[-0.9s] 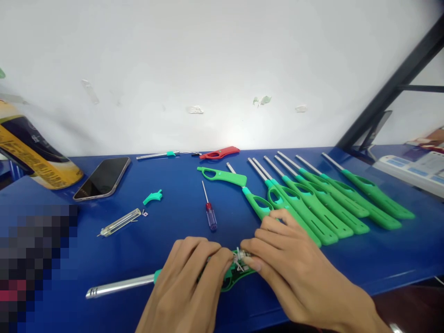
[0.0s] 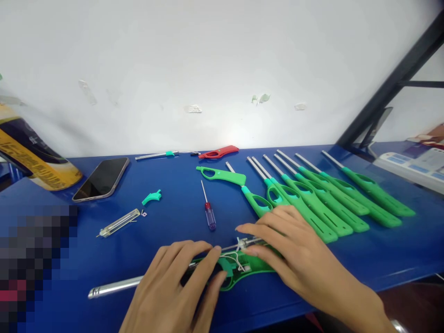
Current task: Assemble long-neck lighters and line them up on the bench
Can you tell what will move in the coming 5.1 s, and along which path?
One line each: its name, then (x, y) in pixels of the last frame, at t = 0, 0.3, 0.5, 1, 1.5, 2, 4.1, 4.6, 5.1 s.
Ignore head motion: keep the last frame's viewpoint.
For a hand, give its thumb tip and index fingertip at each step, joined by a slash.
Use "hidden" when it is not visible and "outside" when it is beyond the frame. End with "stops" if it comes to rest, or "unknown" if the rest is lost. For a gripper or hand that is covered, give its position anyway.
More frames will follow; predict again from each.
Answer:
green long-neck lighter: (219, 267) (218, 268) (218, 268) (219, 270) (220, 269) (222, 274) (225, 277) (223, 275) (216, 273)
left hand: (210, 268)/(222, 249) (208, 270)/(219, 248) (208, 268)/(220, 254) (209, 271)/(218, 271) (214, 278)/(220, 273) (206, 274)/(219, 260) unknown
right hand: (248, 247)/(238, 233) (245, 248)/(243, 245) (246, 250)/(244, 247) (248, 252)/(247, 251) (248, 255)/(245, 254) (249, 255)/(243, 250) (251, 263)/(243, 259) stops

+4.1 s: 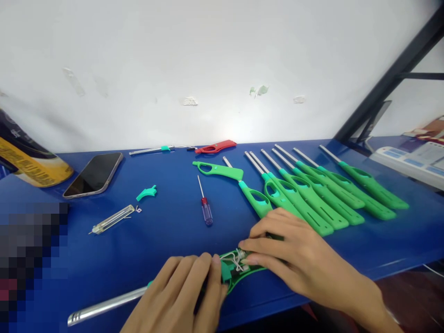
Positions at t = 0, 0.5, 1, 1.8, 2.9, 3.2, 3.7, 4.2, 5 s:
green long-neck lighter: (221, 272) (219, 270) (212, 268) (210, 267) (210, 267) (211, 267) (211, 266) (211, 267) (207, 268)
right hand: (247, 257)/(239, 253) (246, 261)/(240, 255) (247, 261)/(239, 254) (257, 254)/(238, 254) (254, 263)/(238, 255) (253, 264)/(243, 258) (267, 240)/(249, 238) (264, 245)/(249, 251) (216, 175)/(217, 164)

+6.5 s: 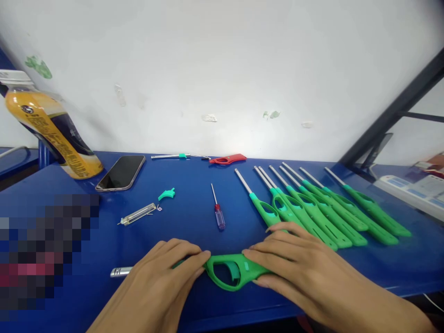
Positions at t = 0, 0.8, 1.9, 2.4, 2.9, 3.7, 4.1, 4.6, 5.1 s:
green long-neck lighter: (212, 268) (213, 268) (209, 269) (213, 274) (213, 257) (215, 276) (213, 268) (216, 271) (213, 260)
small purple and red screwdriver: (218, 210) (218, 210) (218, 210) (218, 210) (218, 210) (218, 210) (218, 210) (216, 205) (225, 182)
left hand: (188, 262)/(212, 261) (181, 264)/(214, 256) (162, 273)/(202, 254) unknown
right hand: (257, 278)/(239, 257) (255, 280)/(238, 261) (264, 294)/(237, 254) (269, 298)/(239, 260) (263, 270)/(253, 251) (266, 290)/(251, 261) (304, 240)/(277, 231) (226, 215)/(220, 220) (221, 189)/(209, 189)

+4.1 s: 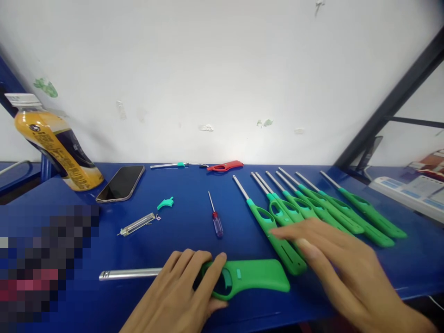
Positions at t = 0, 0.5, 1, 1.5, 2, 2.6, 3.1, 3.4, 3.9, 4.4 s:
green long-neck lighter: (212, 277) (214, 280) (211, 269) (210, 269) (211, 268) (209, 268) (208, 266) (209, 267) (208, 267) (214, 271)
small purple and red screwdriver: (216, 217) (214, 213) (218, 190) (174, 205) (172, 204) (275, 218) (303, 247) (303, 248) (321, 226) (307, 228)
tiny screw: hidden hidden hidden hidden hidden (243, 223) (266, 248) (266, 249) hidden hidden
left hand: (216, 297)/(224, 258) (226, 292)/(230, 267) (199, 270)/(227, 244) (221, 274)/(228, 252) (222, 274)/(227, 253) (217, 274)/(227, 251) (217, 274)/(227, 248) (218, 279)/(229, 251) (219, 274)/(227, 249) (218, 278)/(220, 254)
right hand: (297, 245)/(272, 237) (223, 223)/(218, 228) (217, 197)/(206, 198) (154, 226)/(156, 225) (164, 216)/(153, 223) (247, 219)/(245, 224) (269, 243)/(268, 250) (271, 244)/(269, 252) (302, 225)/(295, 237) (329, 197)/(341, 243)

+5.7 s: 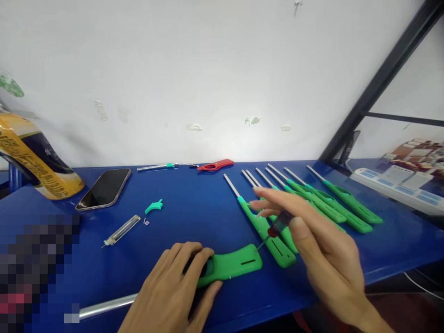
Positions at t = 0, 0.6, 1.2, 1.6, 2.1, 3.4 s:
right hand: (282, 221)/(258, 197) (260, 230)/(264, 202) (273, 225)/(261, 210) (272, 218)/(268, 197) (273, 224)/(255, 205) (271, 225)/(268, 204)

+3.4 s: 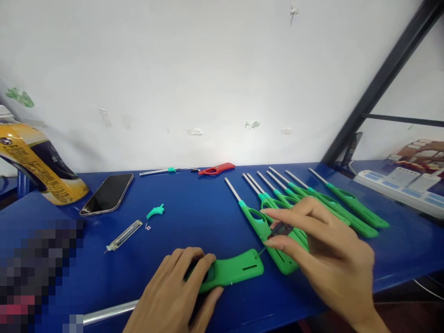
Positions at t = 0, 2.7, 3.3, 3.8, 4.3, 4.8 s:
green long-neck lighter: (207, 277) (249, 227) stops
small purple and red screwdriver: (276, 234) hidden hidden (233, 235) (236, 230) (236, 230)
red lighter shell half: (218, 171) (218, 171) (221, 167) (212, 159) (198, 259) (199, 277)
red lighter shell half: (219, 167) (219, 167) (221, 165) (209, 159) (196, 244) (182, 192)
left hand: (212, 281)/(217, 258) (176, 175)/(173, 166) (220, 174)/(218, 166) (206, 176)/(201, 166) (168, 265)/(181, 246) (190, 197)/(185, 192)

